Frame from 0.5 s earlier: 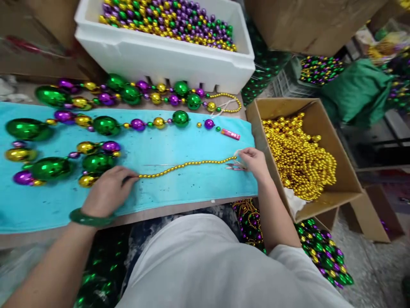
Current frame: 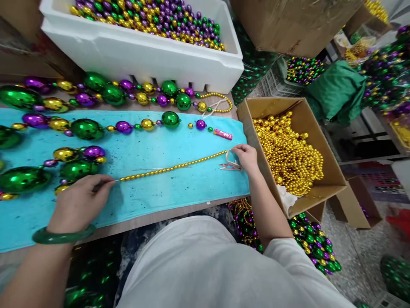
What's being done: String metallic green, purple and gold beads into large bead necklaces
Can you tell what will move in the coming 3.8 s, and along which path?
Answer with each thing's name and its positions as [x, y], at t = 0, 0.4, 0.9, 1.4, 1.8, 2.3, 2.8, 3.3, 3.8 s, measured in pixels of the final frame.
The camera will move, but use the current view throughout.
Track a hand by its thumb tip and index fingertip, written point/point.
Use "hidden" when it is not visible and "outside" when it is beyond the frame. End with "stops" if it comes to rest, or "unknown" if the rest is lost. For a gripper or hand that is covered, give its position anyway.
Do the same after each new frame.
short strand of small gold beads: [177, 166] [183, 162] stops
left hand: [114, 181]/[115, 182] [118, 183]/[123, 179] [126, 181]/[129, 178] [128, 183]/[128, 173] [139, 178]/[141, 174] [131, 181]/[132, 179] [137, 181]/[135, 174] [144, 176]/[146, 174] [140, 178]/[141, 176]

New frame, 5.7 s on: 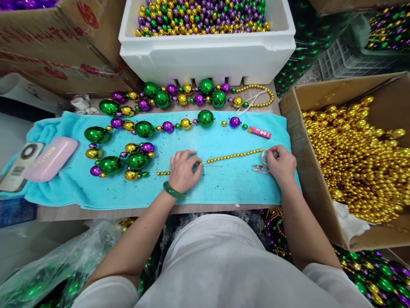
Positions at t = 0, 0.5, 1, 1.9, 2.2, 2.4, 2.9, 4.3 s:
short strand of small gold beads: [213, 160] [212, 160] [213, 159] [217, 160] stops
left hand: [201, 165]/[201, 164] [211, 162]/[211, 160] [218, 160]/[219, 158] [226, 160]/[224, 154] [227, 158]/[226, 157] [229, 159]/[229, 154] [233, 158]/[233, 154] [254, 151]/[253, 153]
right hand: [269, 152]/[268, 153] [269, 152]/[268, 152] [269, 152]/[268, 153] [270, 151]/[267, 153] [270, 151]/[267, 153] [270, 152]/[267, 153] [270, 152]/[267, 153] [274, 154]/[270, 144]

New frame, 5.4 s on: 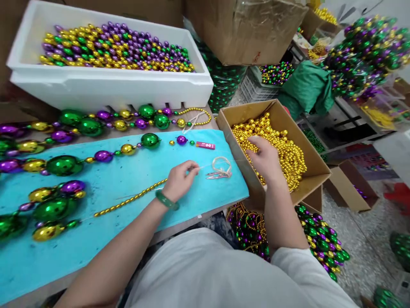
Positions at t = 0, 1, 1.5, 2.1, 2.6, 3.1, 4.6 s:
short strand of small gold beads: [152, 187] [154, 190] [158, 205] [164, 202] [165, 201] [167, 201] [161, 203]
left hand: [199, 169]/[199, 171] [90, 220]/[96, 218] [90, 224]/[97, 222] [99, 225]/[105, 219] [110, 221]/[115, 216] [124, 216]/[127, 212] [89, 231]/[96, 220]
right hand: [247, 151]/[244, 140] [209, 176]/[208, 178] [214, 183]/[216, 186] stops

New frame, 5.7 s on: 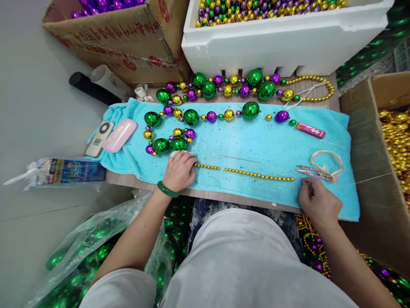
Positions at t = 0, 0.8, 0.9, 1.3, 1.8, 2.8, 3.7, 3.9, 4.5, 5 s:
left hand: [193, 168]/[199, 161] [197, 165]/[200, 164] [197, 165]/[200, 164] [197, 165]/[200, 164] [197, 165]/[200, 164] [211, 181]/[214, 176] [198, 181]/[200, 175] stops

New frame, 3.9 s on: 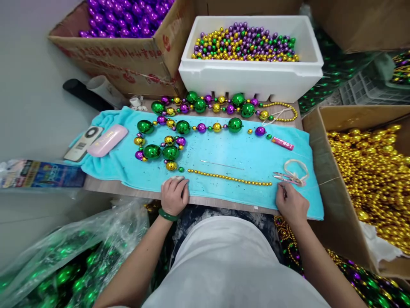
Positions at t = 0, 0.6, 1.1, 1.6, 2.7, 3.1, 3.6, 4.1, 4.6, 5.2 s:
left hand: [186, 187]/[189, 181] [186, 187]/[188, 181] [186, 187]/[189, 181] [184, 187]/[188, 183] [192, 173]/[193, 171] [198, 175]/[200, 171] [203, 176]/[205, 172] [205, 178]/[208, 172] [206, 176]/[207, 174] [200, 176]/[203, 169]

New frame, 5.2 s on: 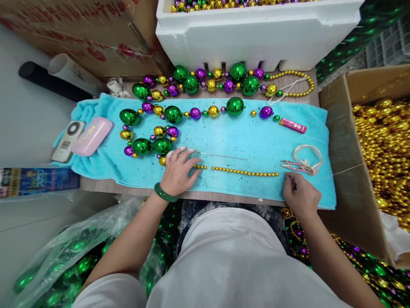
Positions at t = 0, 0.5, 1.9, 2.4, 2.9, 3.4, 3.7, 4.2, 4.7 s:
left hand: [198, 170]/[200, 162] [182, 169]/[185, 163] [191, 168]/[192, 165] [190, 168]/[192, 164] [190, 168]/[193, 165] [196, 168]/[199, 165] [205, 171]/[207, 167] [213, 171]/[215, 168] [220, 171]/[221, 168]

